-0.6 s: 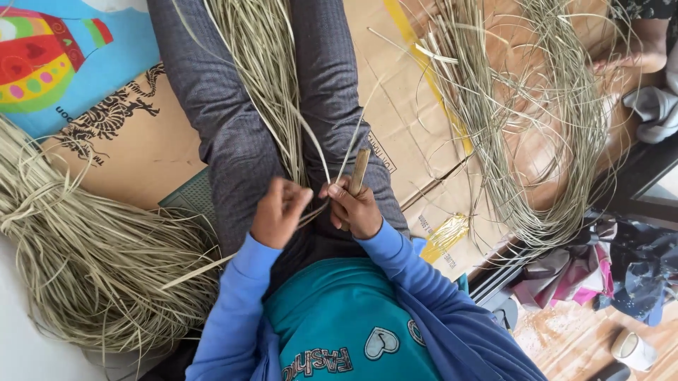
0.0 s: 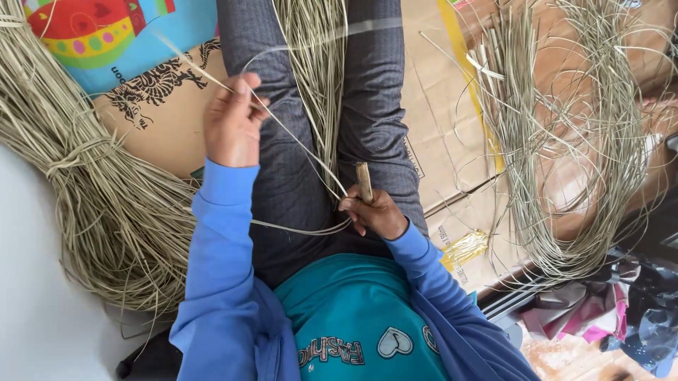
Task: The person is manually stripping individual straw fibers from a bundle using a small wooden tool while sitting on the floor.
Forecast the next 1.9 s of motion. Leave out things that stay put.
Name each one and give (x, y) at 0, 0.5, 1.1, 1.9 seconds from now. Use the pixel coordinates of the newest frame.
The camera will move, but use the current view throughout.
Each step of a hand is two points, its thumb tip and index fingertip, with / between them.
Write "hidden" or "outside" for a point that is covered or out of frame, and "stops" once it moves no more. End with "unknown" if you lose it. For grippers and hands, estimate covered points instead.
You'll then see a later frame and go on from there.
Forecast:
single straw strand: (329, 174) (332, 189) stops
left hand: (247, 88)/(258, 84) (334, 170)/(332, 161) (324, 151)/(326, 146) (304, 84)/(306, 81)

